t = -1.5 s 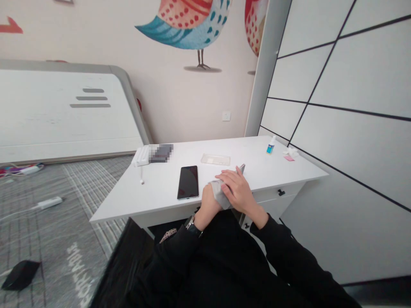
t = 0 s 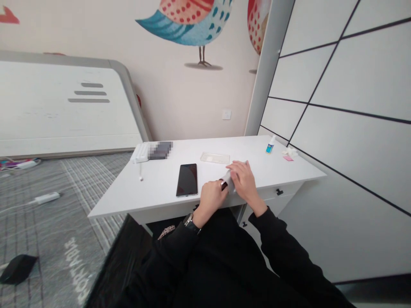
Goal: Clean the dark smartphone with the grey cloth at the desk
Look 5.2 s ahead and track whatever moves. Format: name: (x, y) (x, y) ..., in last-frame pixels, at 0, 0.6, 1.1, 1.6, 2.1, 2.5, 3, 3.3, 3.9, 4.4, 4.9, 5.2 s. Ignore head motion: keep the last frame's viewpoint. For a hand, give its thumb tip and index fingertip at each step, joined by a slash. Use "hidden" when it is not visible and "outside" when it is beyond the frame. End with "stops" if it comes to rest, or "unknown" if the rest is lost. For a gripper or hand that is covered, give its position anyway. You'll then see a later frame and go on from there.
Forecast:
dark smartphone: (225, 185) (226, 170) (225, 172) (225, 173) (225, 176) stops
grey cloth: (229, 180) (232, 174) (216, 171) (226, 166) (225, 166) (225, 165) (217, 165) (220, 165) (227, 162) (228, 165) (221, 166) (225, 163)
left hand: (226, 185)/(226, 184) (231, 172)/(232, 166) (226, 178)/(228, 175) (226, 181)/(226, 185) (226, 181)/(226, 185) (226, 182)/(226, 186) (229, 182)/(224, 189) (225, 183)/(225, 187) (226, 182)/(225, 186) stops
right hand: (229, 174)/(223, 172) (240, 164)/(227, 166) (220, 169)/(214, 164) (220, 163)/(222, 161) (222, 161)/(225, 159) (223, 160)/(229, 164) (220, 157)/(225, 168) (223, 165)/(223, 166) (233, 165)/(226, 165) (221, 163)/(226, 161) (222, 162)/(222, 163) (220, 161)/(222, 157)

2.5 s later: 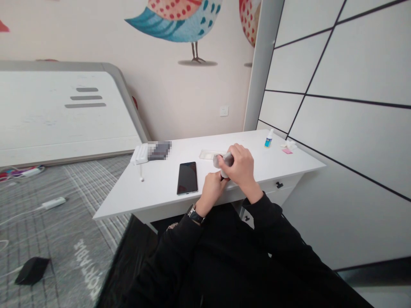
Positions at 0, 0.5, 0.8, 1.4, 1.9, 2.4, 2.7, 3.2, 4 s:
right hand: (220, 156)/(226, 160) (217, 153)/(223, 163) (220, 161)/(221, 162) (230, 160)/(223, 161) (219, 159)/(224, 157) (219, 158)/(219, 159) (217, 157)/(220, 153) stops

